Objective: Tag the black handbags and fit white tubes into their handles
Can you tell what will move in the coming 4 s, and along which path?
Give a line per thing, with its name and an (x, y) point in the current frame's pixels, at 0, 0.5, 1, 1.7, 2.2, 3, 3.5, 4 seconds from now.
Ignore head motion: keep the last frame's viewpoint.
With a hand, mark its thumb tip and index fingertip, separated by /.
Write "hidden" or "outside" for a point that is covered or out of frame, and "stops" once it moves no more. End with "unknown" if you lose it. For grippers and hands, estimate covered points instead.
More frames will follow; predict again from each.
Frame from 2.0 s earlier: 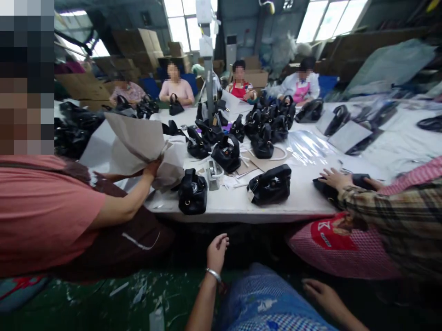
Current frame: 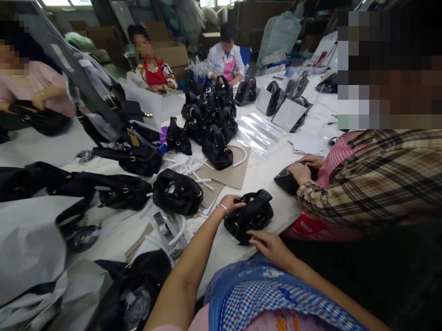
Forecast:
small hang tag: hidden (233, 230) (242, 244) (264, 223) (263, 226) (260, 216) (256, 217) hidden
left hand: (245, 205)/(244, 200) (232, 231)/(233, 227) unknown
right hand: (253, 239)/(248, 232) (238, 241)/(234, 232) (249, 254)/(243, 243) (270, 232)/(274, 218) (268, 226)/(269, 216) (269, 216)/(269, 218) (265, 217)/(261, 212) (264, 219)/(264, 207)

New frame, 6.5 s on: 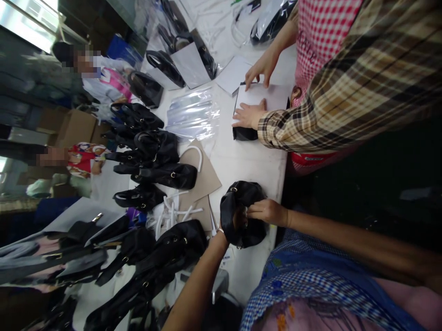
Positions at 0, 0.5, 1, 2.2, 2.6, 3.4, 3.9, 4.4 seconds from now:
black handbag: (244, 214) (243, 215) (243, 216) (239, 223) (237, 222) (238, 215) (231, 220) (239, 218)
right hand: (252, 216)/(247, 216) (257, 209)/(248, 210) (262, 207)/(249, 209) (257, 220)/(246, 213) (251, 220)/(242, 215) (263, 217)/(251, 217) unknown

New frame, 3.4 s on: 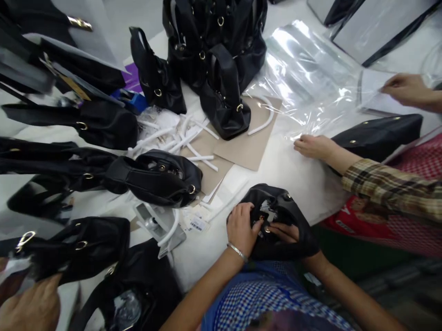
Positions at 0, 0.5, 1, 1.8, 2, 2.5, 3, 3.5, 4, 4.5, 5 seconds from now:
black handbag: (273, 223) (275, 230) (274, 230) (273, 228) (273, 228) (274, 229) (266, 229) stops
white barcode tag: hidden hidden hidden hidden hidden hidden hidden (194, 226) (199, 238) (215, 275) (290, 328)
left hand: (260, 221)/(256, 209) (261, 226)/(259, 214) (260, 228)/(261, 217) (254, 229)/(258, 216) (256, 229)/(259, 218) (249, 223)/(248, 210) (204, 233)/(207, 224) (195, 234)/(193, 216) (192, 238)/(191, 236) (207, 285)/(212, 265) (289, 329)/(281, 325)

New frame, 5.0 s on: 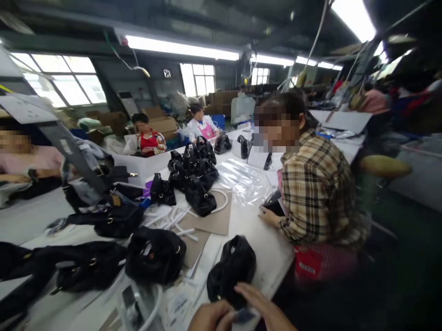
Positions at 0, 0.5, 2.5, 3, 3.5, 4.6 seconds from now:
black handbag: (232, 270) (232, 270) (232, 270) (232, 270) (232, 270) (251, 272)
white tube: hidden hidden (146, 225) (133, 200) (159, 209) (295, 278)
white barcode tag: (243, 317) (233, 314) hidden hidden hidden hidden
left hand: (239, 312)/(241, 327) (225, 311)/(230, 325) (129, 236)/(132, 232) (138, 207)/(142, 206) (154, 196)/(162, 192) (238, 244)/(240, 227)
right hand: outside/(234, 286) (242, 314)/(238, 320) unknown

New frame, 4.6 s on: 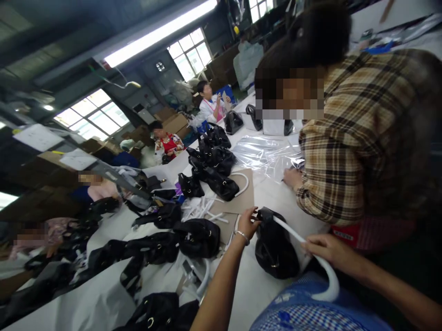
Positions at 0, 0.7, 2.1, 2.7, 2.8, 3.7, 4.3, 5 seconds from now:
black handbag: (276, 246) (274, 244) (274, 241) (272, 242) (272, 242) (268, 239) (275, 241) (270, 209)
white tube: (314, 253) (297, 258) (282, 247) (270, 226) (266, 224) (263, 226) hidden hidden
left hand: (259, 223)/(258, 208) (259, 216)/(262, 206) (258, 214)/(259, 210) (255, 222)/(261, 224) (255, 224)/(262, 226) (262, 242)/(260, 233) (271, 242)/(273, 238) (251, 243)/(254, 240)
right hand: (300, 244)/(314, 256) (273, 236)/(284, 247) (281, 253)/(278, 249) (274, 237)/(271, 237) (271, 235)/(269, 238) (271, 242)/(266, 244) (270, 220)/(263, 228) (258, 185)/(259, 186)

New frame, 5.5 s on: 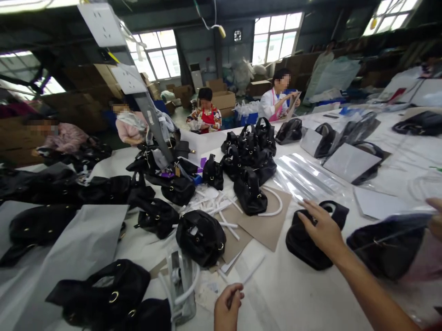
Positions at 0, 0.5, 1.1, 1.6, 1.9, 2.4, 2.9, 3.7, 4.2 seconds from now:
black handbag: (201, 237) (200, 239) (239, 263) (260, 299) (270, 313) outside outside (283, 323) (283, 324)
left hand: (240, 291)/(242, 289) (202, 273)/(203, 269) (222, 291)/(219, 272) (264, 330)/(261, 308) (264, 330)/(269, 315) outside outside outside outside
right hand: (301, 214)/(301, 202) (204, 225)/(200, 224) (222, 241)/(231, 255) (268, 302)/(273, 323) (295, 307)/outside (311, 326)/outside outside outside outside

